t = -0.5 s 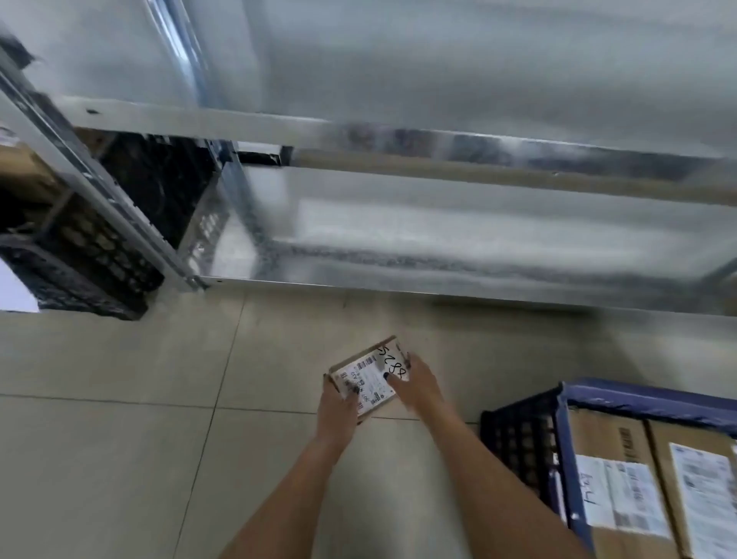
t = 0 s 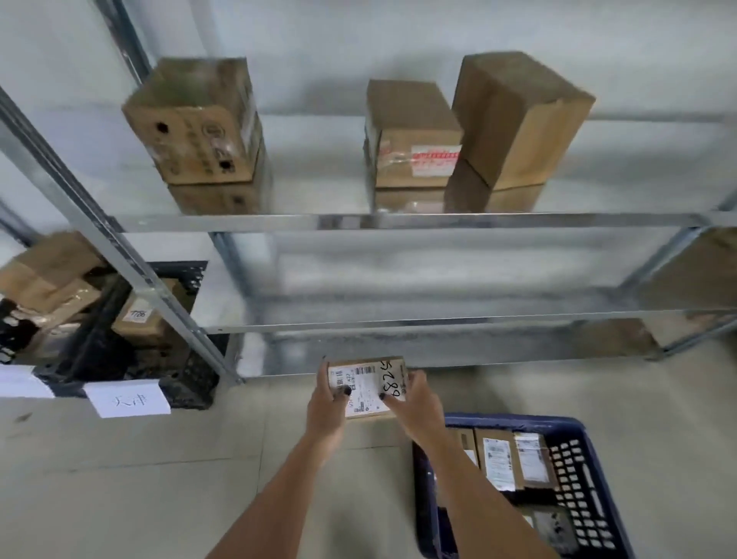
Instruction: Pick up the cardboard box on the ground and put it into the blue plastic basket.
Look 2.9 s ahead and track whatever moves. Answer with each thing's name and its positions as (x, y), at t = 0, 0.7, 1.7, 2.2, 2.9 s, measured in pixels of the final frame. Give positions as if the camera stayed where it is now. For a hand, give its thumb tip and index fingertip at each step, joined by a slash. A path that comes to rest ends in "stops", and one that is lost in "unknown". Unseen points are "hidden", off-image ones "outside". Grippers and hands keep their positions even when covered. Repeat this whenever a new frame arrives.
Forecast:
small flat cardboard box with white label and handwritten number: (367, 387) outside outside outside (574, 522)
left hand: (345, 392)/(327, 357) outside/(686, 488) outside outside/(704, 419) (566, 532)/(565, 514)
right hand: (378, 395)/(401, 383) outside outside outside (591, 533)/(588, 508)

